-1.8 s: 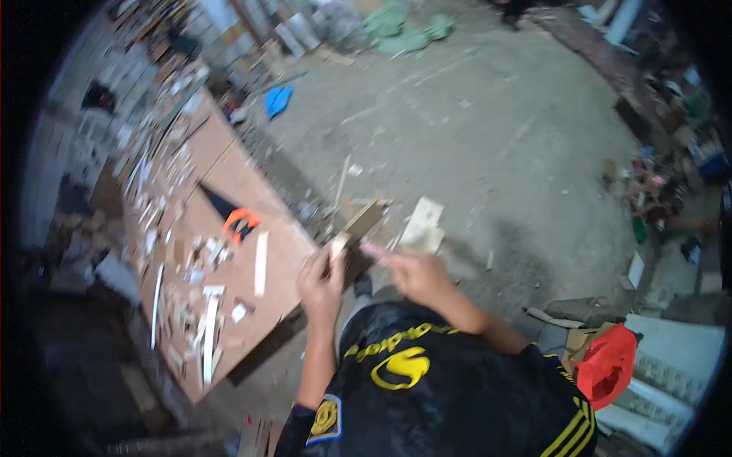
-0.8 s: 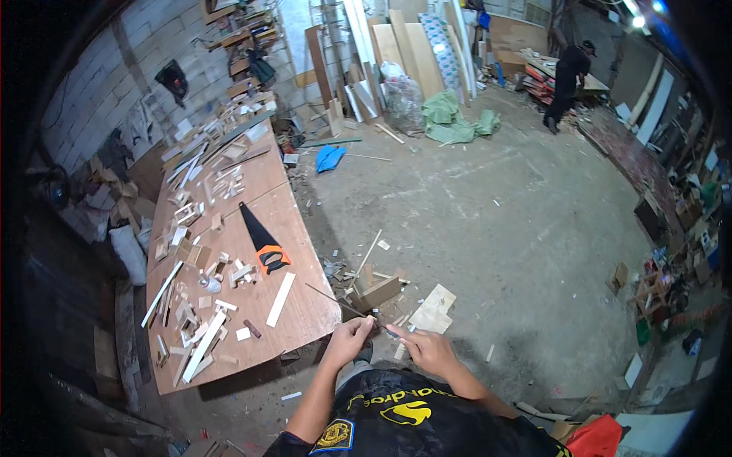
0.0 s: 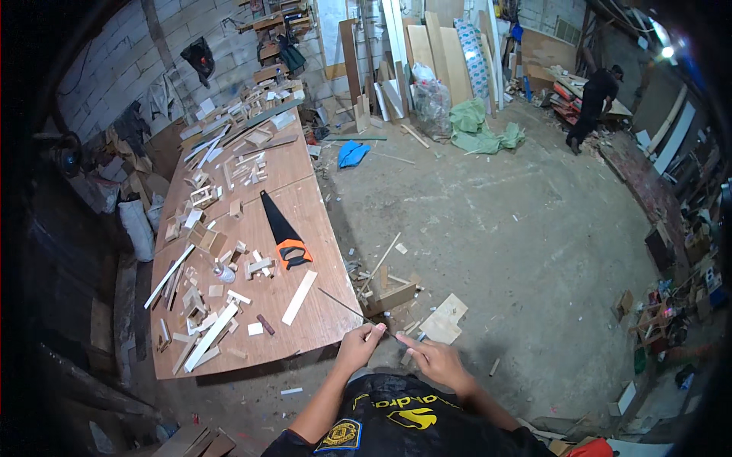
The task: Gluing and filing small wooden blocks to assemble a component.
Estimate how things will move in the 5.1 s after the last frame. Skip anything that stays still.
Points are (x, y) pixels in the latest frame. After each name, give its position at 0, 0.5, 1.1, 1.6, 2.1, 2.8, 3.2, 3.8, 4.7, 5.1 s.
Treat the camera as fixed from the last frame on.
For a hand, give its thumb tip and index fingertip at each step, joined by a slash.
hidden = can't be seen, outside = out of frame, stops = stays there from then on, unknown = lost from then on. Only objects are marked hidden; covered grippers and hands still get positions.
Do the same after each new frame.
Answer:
small wooden block: (373, 331) hidden hidden (333, 263) (324, 249) (364, 317) (398, 350) (354, 355) (328, 338) (347, 325)
thin hacksaw blade with wrapped grip: (366, 319) (342, 294) (333, 279) (344, 239) (339, 221) (377, 284) (418, 330) (369, 332) (323, 324) (350, 321)
left hand: (382, 326)/(374, 337) (350, 297)/(348, 307) (321, 270)/(319, 279) (325, 234)/(340, 249) (313, 225)/(328, 239) (349, 288)/(364, 303) (385, 326)/(399, 342) (340, 336)/(357, 346) (332, 325)/(333, 344) (348, 325)/(344, 321)
right hand: (412, 352)/(401, 335) (386, 323)/(394, 290) (363, 312)/(359, 325) (283, 341)/(288, 303) (283, 336)/(286, 293) (319, 400)/(309, 363) (345, 415)/(351, 395) (327, 426)/(324, 417) (350, 356)/(341, 337) (356, 349)/(355, 327)

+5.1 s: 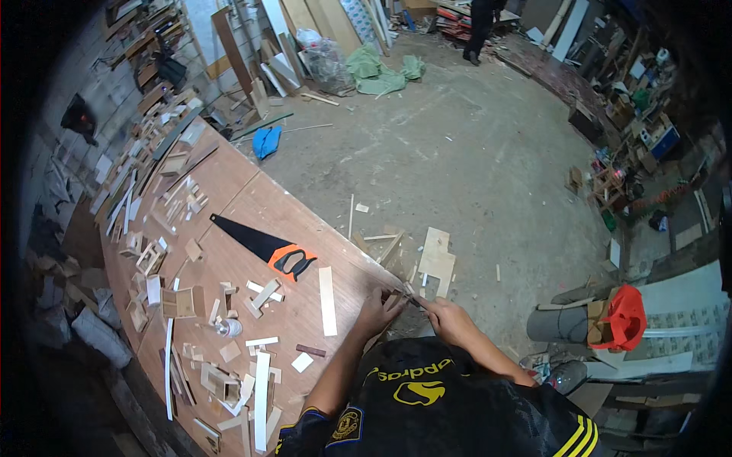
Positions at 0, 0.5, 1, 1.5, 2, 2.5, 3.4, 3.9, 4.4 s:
small wooden block: (397, 300) (387, 282) (379, 268) (376, 279) (375, 274) (374, 268) (373, 264) hidden hidden
thin hacksaw blade with wrapped grip: (407, 294) (394, 259) (376, 257) (369, 262) (371, 260) (371, 260) (365, 253) stops
left hand: (400, 299)/(390, 298) (399, 276)/(394, 268) (383, 273)/(376, 265) (379, 283)/(373, 272) (378, 278)/(374, 272) (376, 273)/(372, 269) stops
right hand: (430, 314)/(416, 296) (419, 277)/(409, 267) (392, 261)/(393, 260) (383, 269)/(387, 271) (389, 267)/(382, 263) (390, 268)/(381, 262) (376, 258)/(382, 264) (380, 261)/(382, 263) (382, 259)/(380, 259)

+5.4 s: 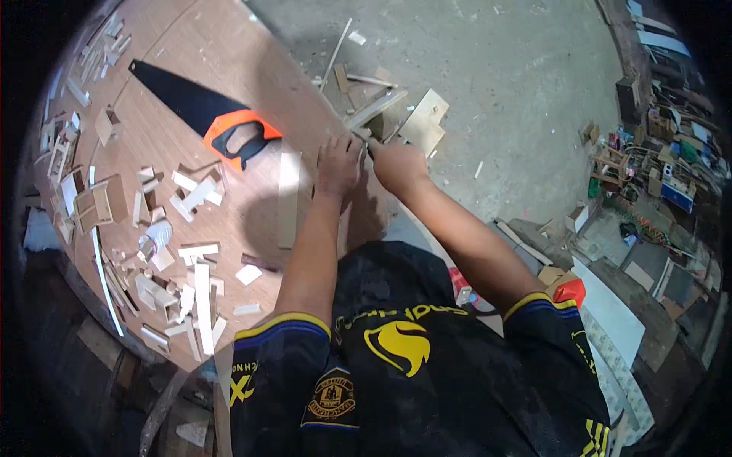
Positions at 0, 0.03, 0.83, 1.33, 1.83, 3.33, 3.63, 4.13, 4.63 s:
small wooden block: hidden hidden (356, 179) (356, 179) (356, 179) (468, 326) (457, 357) (473, 357) (478, 339)
thin hacksaw blade with wrapped grip: (361, 138) (360, 141) (360, 146) (368, 153) (398, 175) (485, 345) (451, 391) (473, 384) (501, 368)
left hand: (360, 154)/(357, 145) (359, 155)/(356, 146) (307, 156)/(298, 136) (274, 236)/(248, 209) (309, 230)/(306, 216) (483, 348)/(479, 332) (471, 378)/(467, 363) (485, 377)/(482, 366) (494, 356)/(489, 343)
right hand: (380, 159)/(371, 149) (380, 160)/(371, 150) (387, 175)/(375, 149) (395, 175)/(382, 153) (415, 200)/(410, 180) (511, 343)/(510, 341) (505, 362)/(503, 366) (512, 359)/(515, 364) (520, 353)/(525, 357)

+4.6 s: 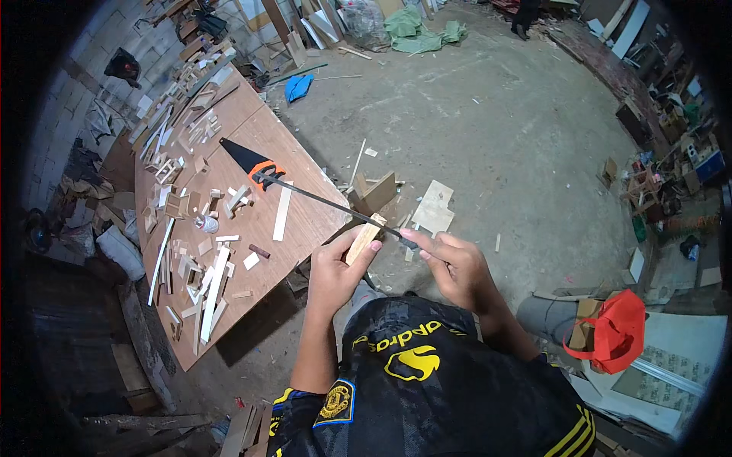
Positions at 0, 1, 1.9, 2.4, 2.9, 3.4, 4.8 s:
small wooden block: (365, 239) (387, 232) (340, 179) (323, 176) (342, 203) (362, 205) (349, 199)
thin hacksaw blade with wrapped grip: (343, 209) (397, 211) (352, 172) (328, 162) (345, 184) (356, 188) (337, 177)
left hand: (376, 246)/(370, 233) (398, 233)/(392, 228) (344, 175)/(339, 181) (324, 171)/(324, 176) (343, 204)/(337, 196) (357, 209)/(353, 200) (345, 196)/(343, 192)
right hand: (428, 256)/(408, 231) (430, 240)/(412, 211) (387, 197)/(376, 173) (346, 182)/(339, 160) (359, 208)/(355, 189) (365, 198)/(365, 194) (343, 179)/(347, 184)

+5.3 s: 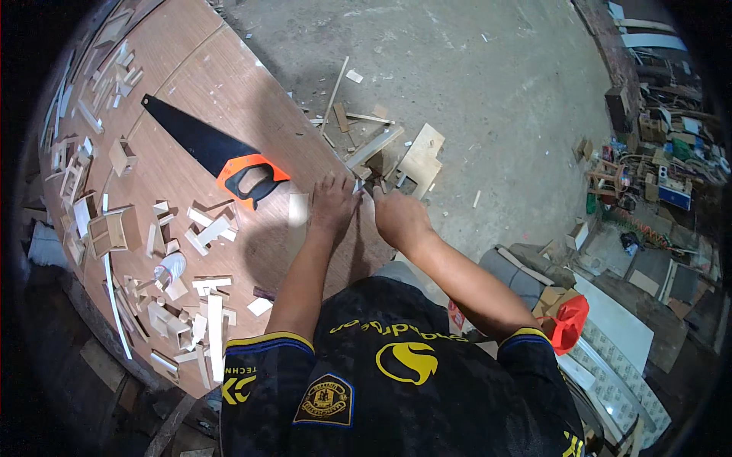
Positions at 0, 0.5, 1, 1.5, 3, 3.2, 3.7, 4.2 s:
left hand: (359, 192)/(350, 183) (335, 167)/(325, 155) (331, 166)/(322, 158) (335, 166)/(327, 160) (335, 166)/(327, 161) (337, 166)/(330, 164) (334, 166)/(324, 156) (332, 164)/(321, 156)
right hand: (381, 202)/(384, 202) (382, 199)/(381, 195) (371, 194)/(375, 199) (375, 193)/(375, 184) (377, 195)/(385, 202) (371, 190)/(383, 197) (382, 198)/(370, 183) (390, 197)/(393, 169)

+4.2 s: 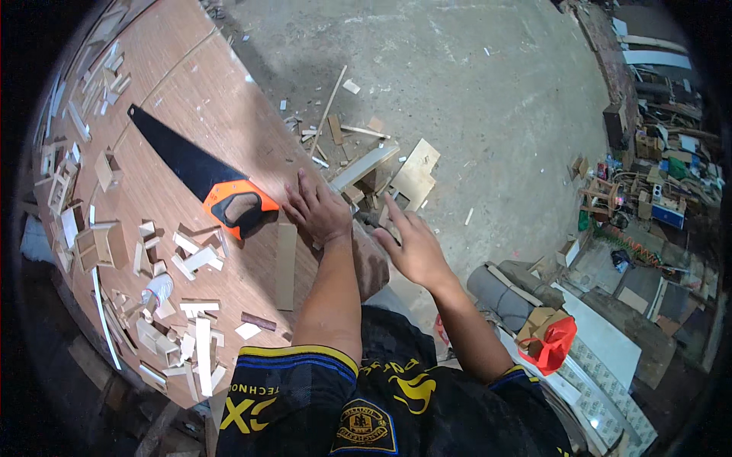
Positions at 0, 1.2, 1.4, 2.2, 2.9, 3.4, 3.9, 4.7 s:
thin hacksaw blade with wrapped grip: (368, 226) (348, 218) (347, 218) (346, 222) (333, 221) (338, 220) (352, 217) (356, 209)
left hand: (327, 189)/(316, 180) (313, 188)/(307, 181) (315, 189)/(308, 182) (315, 193)/(308, 185) (307, 193)/(300, 185) (313, 193)/(305, 183) (323, 187)/(313, 176) (333, 188)/(323, 177)
right hand: (386, 234)/(391, 202) (386, 226)/(375, 231) (380, 225)/(368, 233) (380, 230)/(374, 237) (379, 230)/(372, 236) (382, 230)/(375, 237) (391, 223)/(388, 224) (369, 225)/(368, 217)

